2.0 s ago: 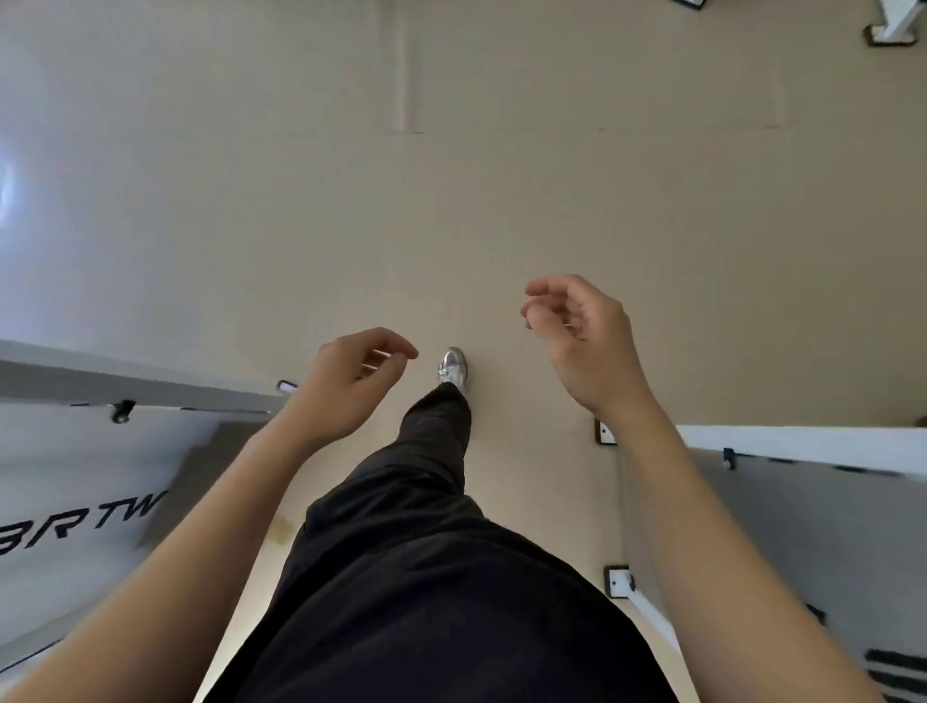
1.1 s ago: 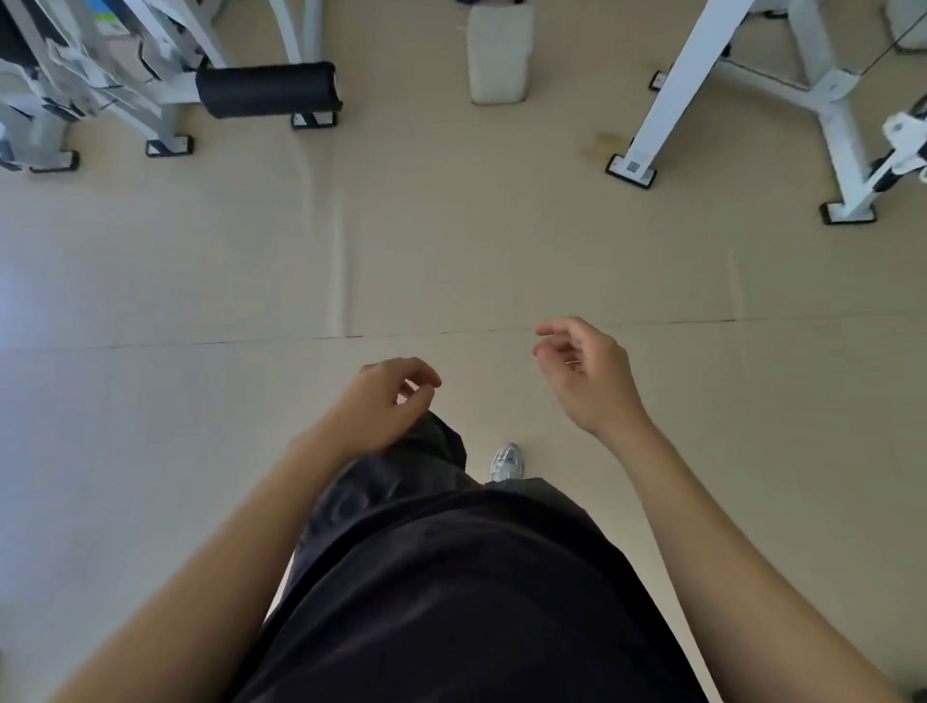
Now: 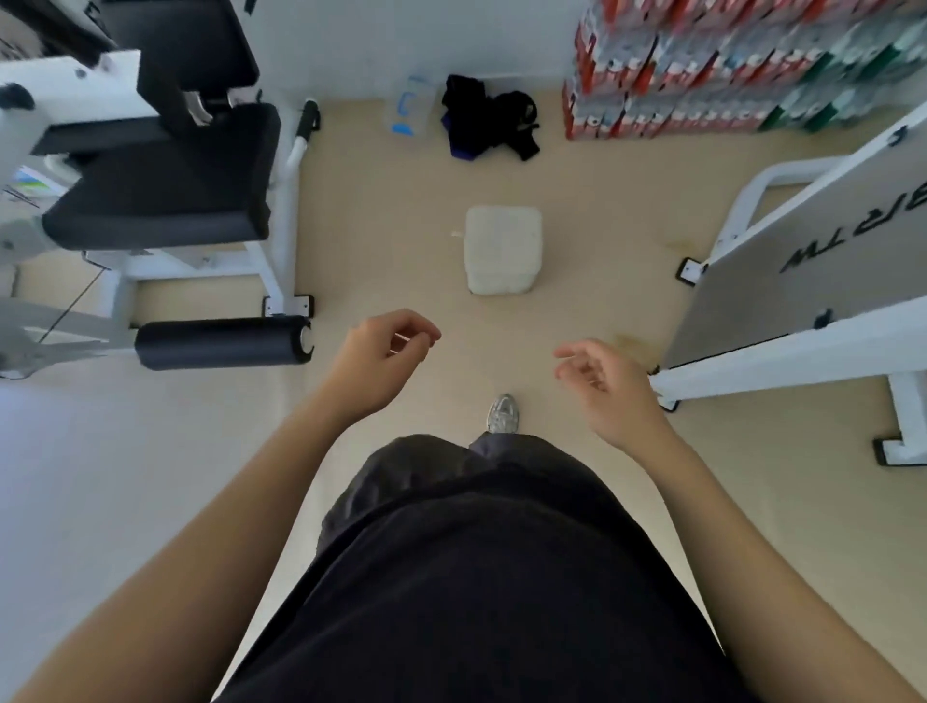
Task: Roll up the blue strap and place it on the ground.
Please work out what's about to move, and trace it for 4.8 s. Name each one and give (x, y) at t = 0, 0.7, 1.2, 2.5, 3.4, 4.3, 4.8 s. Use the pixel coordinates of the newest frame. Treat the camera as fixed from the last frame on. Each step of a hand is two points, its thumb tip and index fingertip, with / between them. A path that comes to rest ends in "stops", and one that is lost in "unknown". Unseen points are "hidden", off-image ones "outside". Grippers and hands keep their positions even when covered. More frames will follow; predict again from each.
left hand: (420, 337)/(436, 341) outside/(418, 3) outside (477, 91)/(477, 98) (490, 116)/(486, 117) (486, 93)/(483, 81) (485, 94)/(482, 76)
right hand: (565, 368)/(553, 359) (505, 11)/(495, 7) outside (498, 54)/(498, 56) (513, 104)/(515, 100) (494, 96)/(483, 78) (504, 95)/(491, 76)

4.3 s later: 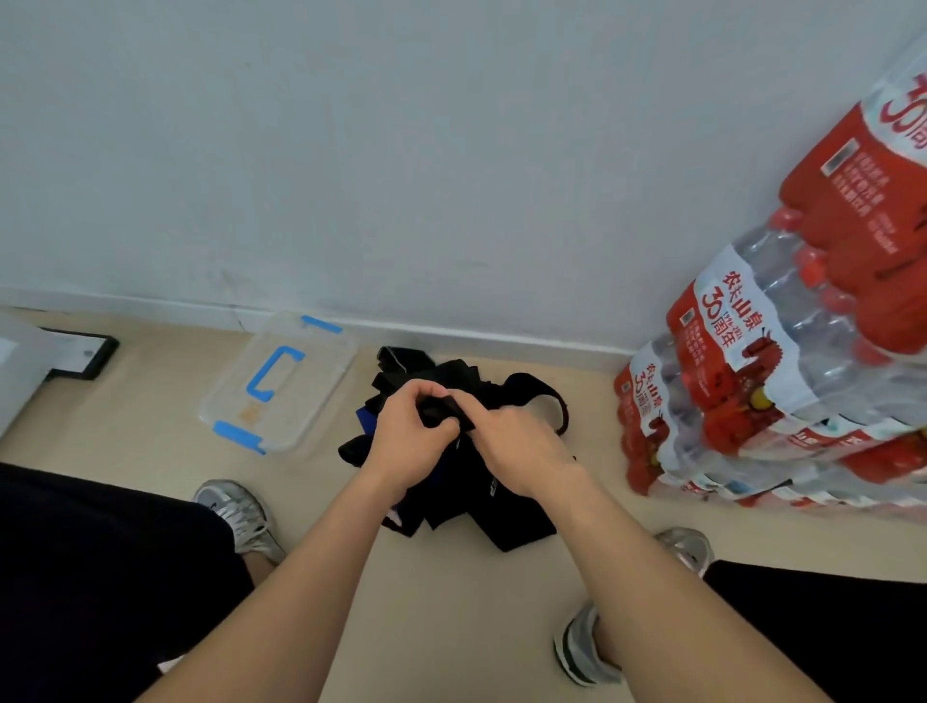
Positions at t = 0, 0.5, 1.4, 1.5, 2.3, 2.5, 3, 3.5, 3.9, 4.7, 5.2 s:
blue strap with black tab: hidden hidden hidden hidden (502, 399) (504, 374) (498, 348) (444, 354) (433, 350) (553, 334) (572, 297)
pile of black straps: (461, 464) (469, 464) (464, 468) (465, 466) (465, 465) (476, 463) (485, 463) (476, 458) (468, 465) (478, 441) (487, 461)
left hand: (453, 422)/(449, 393) (451, 420)/(449, 371) (441, 429)/(445, 419) (441, 427)/(449, 411) (443, 434)/(458, 428) (435, 403)/(450, 393) (522, 385)/(497, 341) (469, 340)/(456, 358) (463, 366)/(449, 347) (417, 382)/(418, 359) (421, 371)/(417, 390)
right hand: (475, 428)/(452, 382) (503, 425)/(472, 376) (499, 412)/(477, 394) (501, 410)/(478, 393) (537, 380)/(538, 385) (527, 354)/(529, 374) (509, 327)/(516, 348) (506, 447)/(498, 416) (458, 395)/(469, 421) (602, 270)/(591, 305) (613, 168)/(605, 193)

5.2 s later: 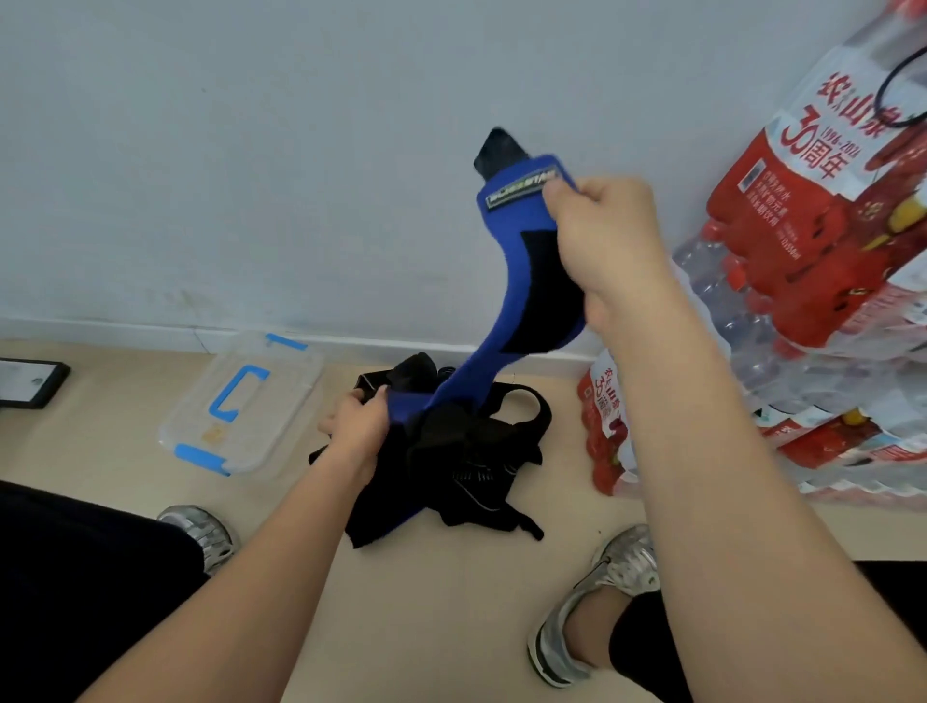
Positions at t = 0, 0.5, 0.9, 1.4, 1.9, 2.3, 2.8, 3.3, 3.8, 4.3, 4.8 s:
blue strap with black tab: (521, 304) (469, 380) (460, 480) (382, 600) (361, 593) (388, 582) (414, 560) (414, 560) (414, 560) (395, 554) (293, 535)
blue strap with black tab: (370, 520) (370, 520) (370, 520) (370, 520) (370, 520) (370, 520) (370, 520) (370, 520) (394, 446) (386, 441) (311, 454)
pile of black straps: (449, 464) (442, 513) (442, 513) (442, 513) (442, 513) (380, 421) (411, 402) (411, 375) (456, 407) (484, 417) (479, 447)
left hand: (386, 383)/(383, 402) (393, 408)/(430, 433) (389, 445)/(421, 433) (404, 490)/(406, 499) (319, 533)/(337, 540) (351, 523)/(333, 511) (376, 507)/(389, 486) (400, 486)/(353, 453) (403, 466)/(389, 461) (395, 440)/(385, 436) (340, 412)/(314, 413)
right hand: (549, 186)/(544, 208) (558, 336)/(550, 324) (533, 449)/(546, 454) (373, 511)/(399, 472) (491, 427)/(472, 426) (421, 487)/(408, 446) (411, 474)/(385, 443) (464, 388)/(471, 378) (499, 398)/(507, 394) (423, 477)/(394, 427) (494, 425)/(475, 358)

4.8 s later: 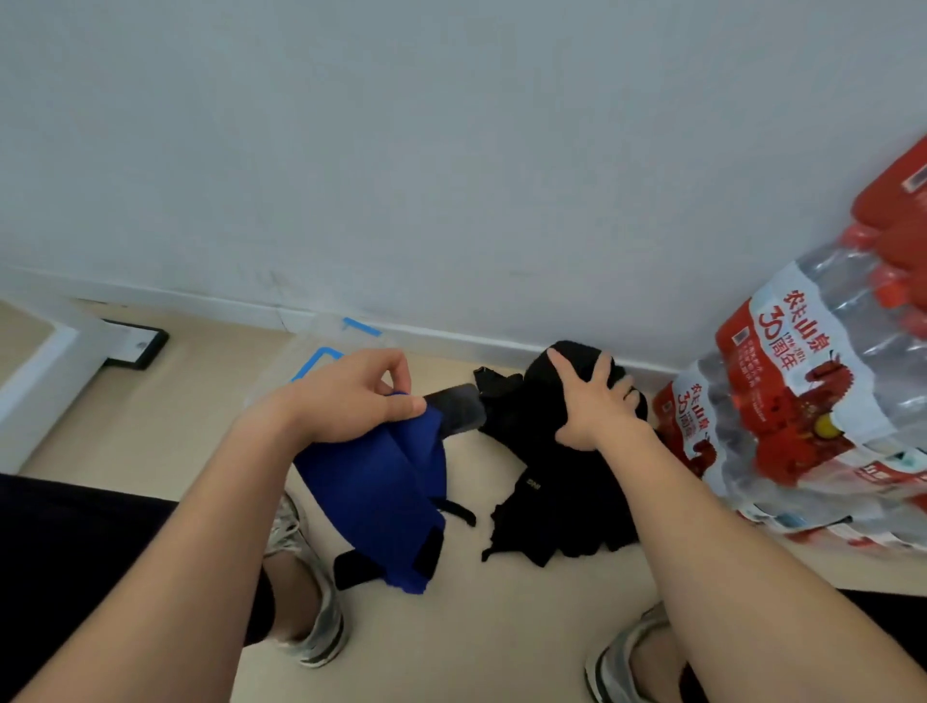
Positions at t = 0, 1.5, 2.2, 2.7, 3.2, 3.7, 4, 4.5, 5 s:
blue strap with black tab: (374, 525) (392, 458) (382, 434) (354, 476) (379, 458) (383, 470) (389, 474) (379, 466) (373, 487)
blue strap with black tab: (413, 449) (504, 518) (422, 507) (418, 397) (440, 407) (441, 407) (432, 409) (437, 431) (450, 495)
pile of black straps: (565, 457) (580, 481) stops
left hand: (423, 404)/(398, 403) (397, 375)/(390, 350) (366, 321)/(373, 326) (410, 363)/(435, 360) (427, 366)/(449, 354) (419, 370)/(449, 336) (410, 364)/(445, 333) (405, 336)/(436, 344) (411, 369)/(414, 381)
right hand: (570, 432)/(553, 359) (437, 319)/(473, 304) (408, 359)/(424, 392) (449, 308)/(439, 319) (462, 319)/(460, 317) (458, 311)/(450, 317) (456, 311)/(447, 305) (412, 352)/(433, 395) (419, 386)/(415, 405)

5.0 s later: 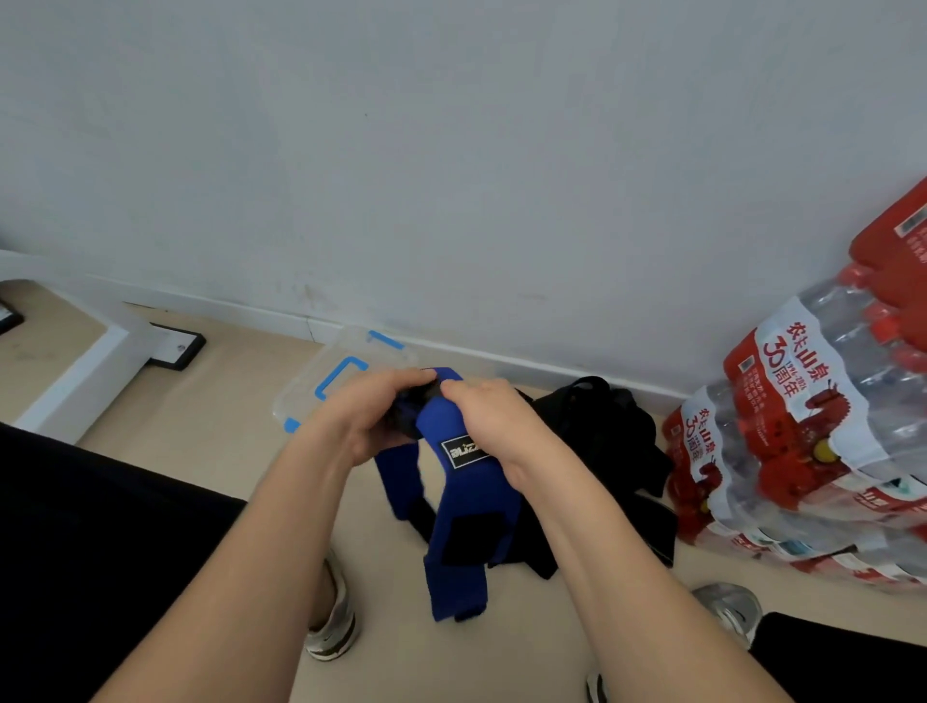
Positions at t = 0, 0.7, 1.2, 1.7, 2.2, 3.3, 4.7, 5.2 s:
blue strap with black tab: (401, 478) (474, 532) (444, 551) (439, 551) (423, 521) stops
blue strap with black tab: (471, 486) (460, 434) (507, 389) (483, 391) (438, 378) (452, 358) (461, 363) (456, 342)
left hand: (436, 378)/(437, 389) (421, 402)/(447, 394) (444, 456)/(437, 474) (435, 459)/(432, 477) (385, 353)/(417, 374) (441, 272)/(475, 283) (448, 271)/(473, 286) (444, 283)/(458, 271)
right hand: (443, 393)/(438, 411) (453, 391)/(430, 407) (498, 386)/(488, 374) (470, 360)/(481, 357) (461, 321)/(451, 320) (484, 278)/(475, 257) (483, 306)/(489, 293) (490, 286)/(483, 278)

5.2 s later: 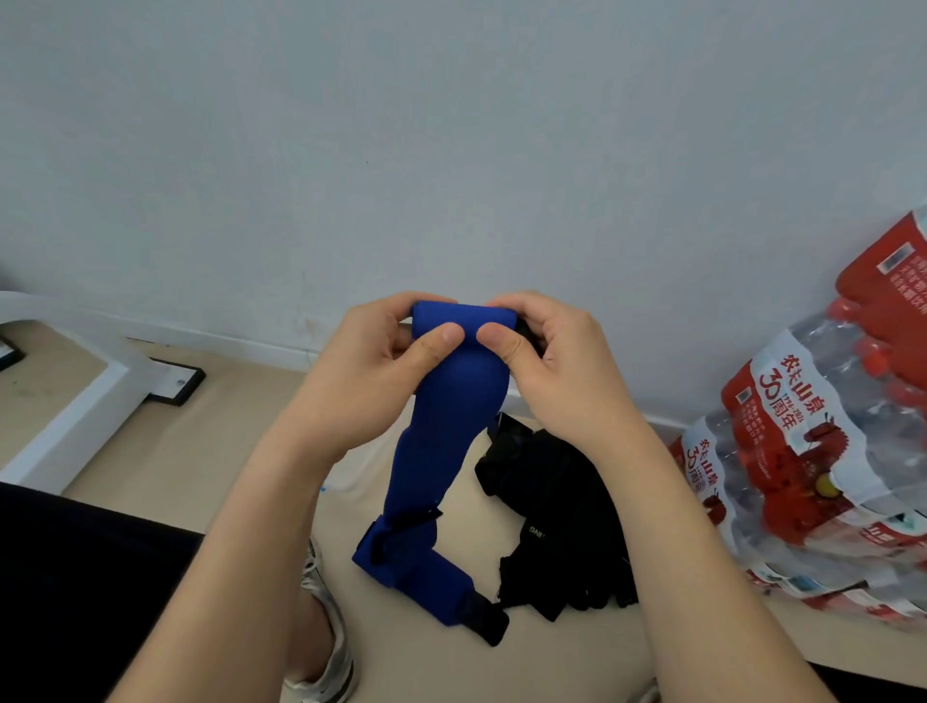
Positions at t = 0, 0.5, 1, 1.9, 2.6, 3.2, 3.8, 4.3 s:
blue strap with black tab: (456, 384) (432, 397) (431, 387) (433, 412) (410, 408) (430, 396) (442, 389) (438, 376)
left hand: (444, 328)/(457, 315) (432, 303)/(437, 313) (438, 329)/(448, 305) (438, 335)/(454, 341) (428, 350)/(421, 332) (445, 371)/(441, 331) (450, 355)/(452, 348) (451, 374)/(441, 341)
right hand: (489, 329)/(482, 321) (474, 316)/(457, 320) (468, 341)/(466, 315) (464, 323)/(453, 344) (456, 322)/(459, 357) (476, 328)/(473, 328) (465, 347)/(471, 323) (456, 345)/(468, 319)

